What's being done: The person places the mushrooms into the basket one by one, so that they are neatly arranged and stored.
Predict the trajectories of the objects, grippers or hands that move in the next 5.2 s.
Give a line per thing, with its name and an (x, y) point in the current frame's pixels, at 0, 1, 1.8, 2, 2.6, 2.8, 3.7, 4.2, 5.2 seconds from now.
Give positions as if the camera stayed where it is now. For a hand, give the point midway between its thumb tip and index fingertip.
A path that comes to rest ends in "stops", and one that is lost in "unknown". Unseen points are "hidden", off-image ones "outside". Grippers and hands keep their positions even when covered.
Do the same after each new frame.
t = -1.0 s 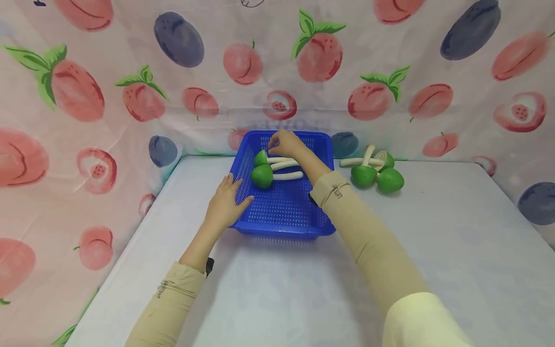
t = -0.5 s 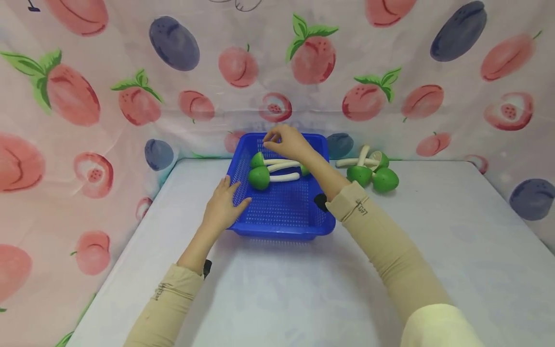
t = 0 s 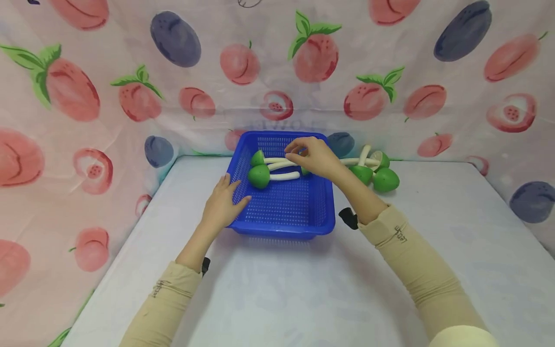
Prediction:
toy mushroom with green cap and white stem: (362, 168) (362, 168) (362, 168) (363, 163) (364, 159) (363, 159) (363, 158) (365, 155) (350, 147)
right hand: (288, 155) (354, 167) (356, 168) (356, 168) (357, 166) (357, 165) (364, 157) (369, 155) (358, 147)

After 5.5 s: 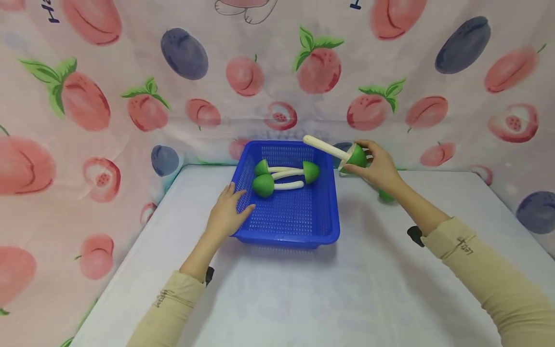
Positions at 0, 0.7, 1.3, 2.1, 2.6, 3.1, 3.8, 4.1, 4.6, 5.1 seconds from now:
toy mushroom with green cap and white stem: (343, 154) (316, 167) (301, 179) (296, 189) stops
right hand: (352, 155) (323, 166) (309, 175) (302, 186) (301, 188) (303, 189) (301, 190) (300, 186) (302, 176) (307, 167)

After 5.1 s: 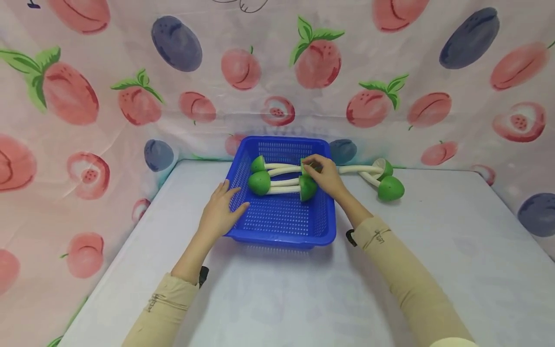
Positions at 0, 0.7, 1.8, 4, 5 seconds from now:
toy mushroom with green cap and white stem: (370, 170) (370, 170) (370, 170) (384, 160) (386, 145)
right hand: (304, 165) (342, 158) unknown

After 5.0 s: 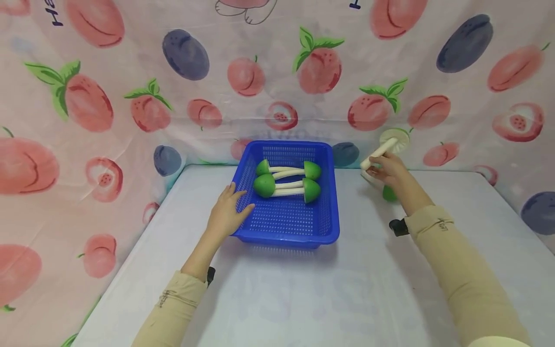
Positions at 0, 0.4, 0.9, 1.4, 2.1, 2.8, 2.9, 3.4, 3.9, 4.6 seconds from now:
toy mushroom with green cap and white stem: (386, 147) (392, 144) (398, 145) (385, 142) (352, 127) (312, 122) (305, 122) (284, 126) (265, 140) (259, 167)
right hand: (369, 153) (379, 152) (387, 155) (373, 153) (347, 138) (310, 132) (304, 132) (282, 137) (264, 148) (263, 172)

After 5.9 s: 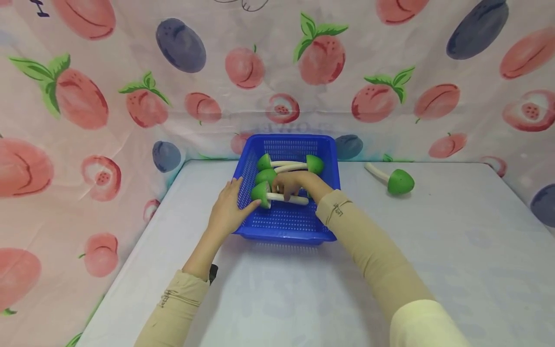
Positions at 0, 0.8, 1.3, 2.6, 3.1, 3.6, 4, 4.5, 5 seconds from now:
right hand: (281, 199) (280, 201) (276, 198) (291, 184) (321, 188) (349, 195) (368, 190) (384, 180) (392, 173)

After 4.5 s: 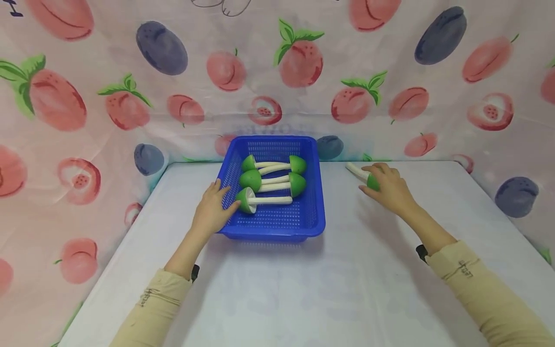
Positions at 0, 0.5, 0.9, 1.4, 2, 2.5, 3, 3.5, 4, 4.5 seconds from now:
toy mushroom with green cap and white stem: (367, 177) (368, 177) (368, 178) (367, 177) (367, 177) (368, 177) (370, 179) (374, 179) (372, 173) (370, 166)
right hand: (362, 178) (370, 171) (374, 172) (372, 171) (372, 172) (374, 173) (376, 176) (381, 175) (379, 170) (377, 163)

